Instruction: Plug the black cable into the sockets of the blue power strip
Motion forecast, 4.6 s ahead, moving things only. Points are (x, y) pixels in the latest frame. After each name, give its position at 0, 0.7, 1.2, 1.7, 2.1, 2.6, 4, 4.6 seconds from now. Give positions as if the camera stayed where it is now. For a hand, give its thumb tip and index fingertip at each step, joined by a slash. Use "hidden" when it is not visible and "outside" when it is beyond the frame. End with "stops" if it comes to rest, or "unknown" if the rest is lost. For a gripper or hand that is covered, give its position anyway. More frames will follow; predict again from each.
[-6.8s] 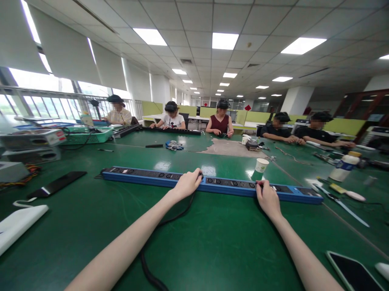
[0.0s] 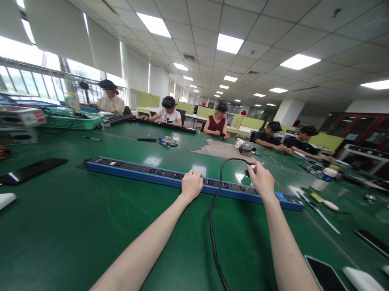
black power cable with plug: (210, 212) (224, 217) (222, 219) (224, 221) (225, 223) (225, 223) (252, 224) (259, 227)
right hand: (249, 166)/(251, 165) (253, 180)/(254, 186) (266, 180)/(265, 183) unknown

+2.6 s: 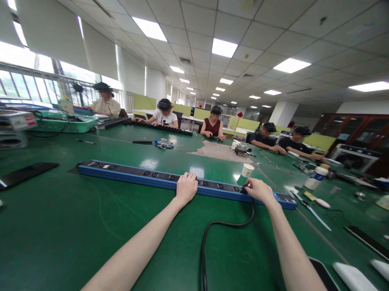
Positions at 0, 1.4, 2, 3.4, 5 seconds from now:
black power cable with plug: (220, 223) (247, 223) (254, 226) hidden (227, 212)
left hand: (196, 180)/(198, 179) (195, 180)/(198, 179) (196, 180)/(198, 179) (196, 180)/(198, 179) (236, 185)/(237, 179)
right hand: (247, 186)/(247, 185) (275, 187)/(275, 185) (278, 194)/(279, 191) unknown

